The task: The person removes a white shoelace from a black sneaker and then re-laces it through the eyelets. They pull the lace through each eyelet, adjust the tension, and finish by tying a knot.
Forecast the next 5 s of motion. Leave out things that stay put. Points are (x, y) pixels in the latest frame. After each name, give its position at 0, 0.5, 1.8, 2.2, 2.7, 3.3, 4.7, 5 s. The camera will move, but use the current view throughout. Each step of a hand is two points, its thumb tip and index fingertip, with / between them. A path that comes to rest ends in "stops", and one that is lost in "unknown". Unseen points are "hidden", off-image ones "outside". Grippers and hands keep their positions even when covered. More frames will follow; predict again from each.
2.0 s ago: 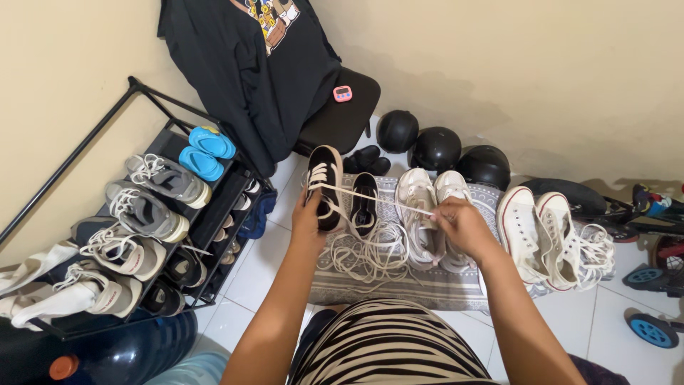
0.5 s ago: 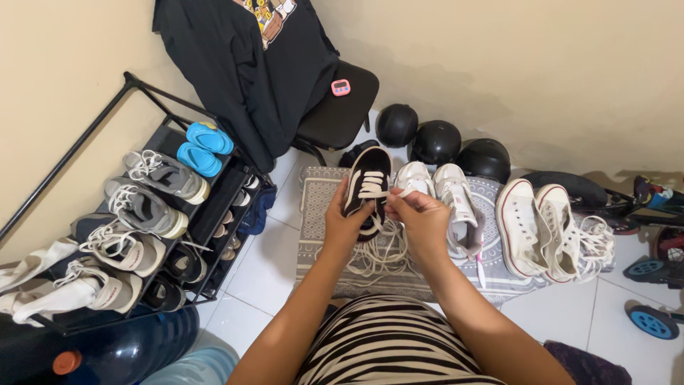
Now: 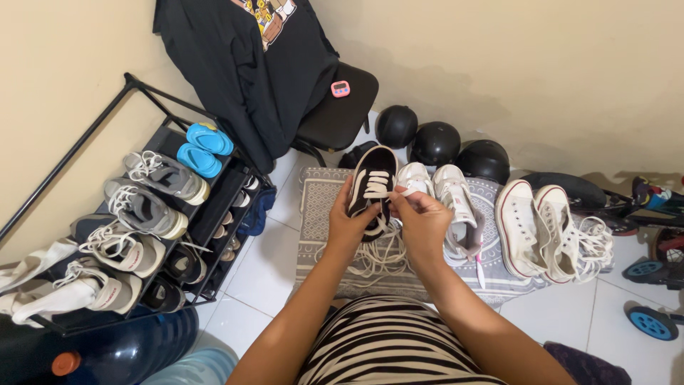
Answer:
black sneaker with white stripe: (374, 187) (374, 188) (363, 185) (356, 182) (306, 181) (328, 176) (368, 156) (370, 189)
white shoelace: (379, 194) (382, 194) (375, 188) (365, 186) (334, 194) (348, 187) (379, 170) (378, 186)
left hand: (379, 205)/(354, 175) (383, 207)/(355, 175) (370, 204)/(338, 179) (366, 197)/(340, 177) (318, 194)/(281, 185) (339, 192)/(300, 178) (374, 192)/(336, 146) (360, 178)/(376, 172)
right hand: (395, 195)/(395, 190) (392, 200)/(391, 203) (382, 206)/(379, 199) (367, 213)/(367, 209) (399, 228)/(396, 231) (367, 219)/(374, 219) (397, 188)/(390, 170) (400, 186)/(397, 177)

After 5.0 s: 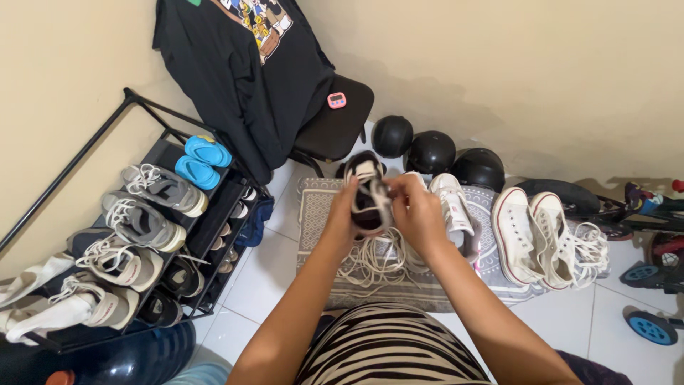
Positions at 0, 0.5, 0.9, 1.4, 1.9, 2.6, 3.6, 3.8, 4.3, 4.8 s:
black sneaker with white stripe: (368, 194) (356, 188) (353, 185) (351, 183) (299, 179) (338, 183) (355, 194) (357, 195) (330, 218) (335, 228)
white shoelace: (375, 191) (363, 188) (368, 188) (367, 184) (341, 188) (367, 199) (366, 195) (369, 193) (357, 221) (368, 225)
left hand: (358, 183)/(373, 177) (346, 182)/(361, 179) (345, 183)/(349, 176) (344, 182)/(345, 172) (293, 180)/(293, 175) (332, 185)/(328, 181) (350, 204)/(338, 173) (358, 203)/(342, 177) (334, 226)/(310, 209) (367, 218)/(367, 202)
right hand: (397, 191)/(394, 182) (385, 215)/(375, 203) (385, 208)/(388, 201) (382, 211)/(385, 202) (440, 205)/(444, 202) (417, 211)/(415, 201) (393, 204)/(387, 194) (395, 202)/(388, 193) (410, 224)/(411, 224) (382, 224)/(385, 227)

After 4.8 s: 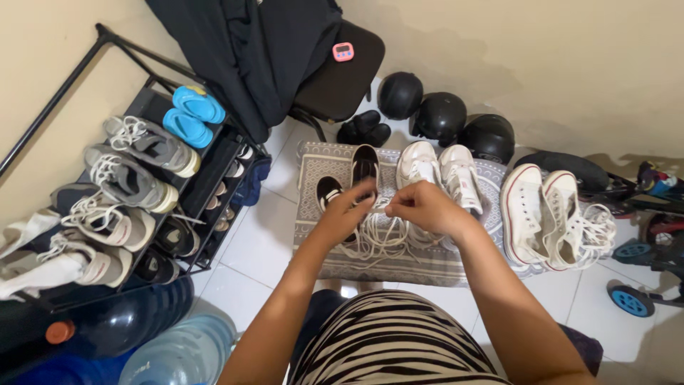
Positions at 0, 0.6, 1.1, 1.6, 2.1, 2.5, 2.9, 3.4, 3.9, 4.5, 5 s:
white shoelace: (372, 211) (357, 225) (349, 221) (353, 232) (352, 227) (343, 225) (347, 218) (348, 219) (348, 220) (348, 220) (358, 218)
left hand: (371, 202)/(372, 184) (351, 227)/(349, 229) (329, 223)/(330, 224) (350, 232)/(353, 237) (356, 239)/(355, 241) (334, 226)/(335, 225) (344, 215)/(343, 215) (344, 216)/(342, 216) (343, 217)/(343, 222) (347, 218)/(345, 221) (352, 223)/(347, 224)
right hand: (388, 212)/(391, 214) (388, 210)/(390, 210) (376, 215)/(374, 218) (370, 231)/(373, 228) (362, 235)/(366, 235) (352, 220)/(353, 213) (356, 215)/(355, 214) (353, 217)/(352, 215) (354, 217)/(353, 216) (355, 216)/(352, 219) (384, 201)/(379, 209)

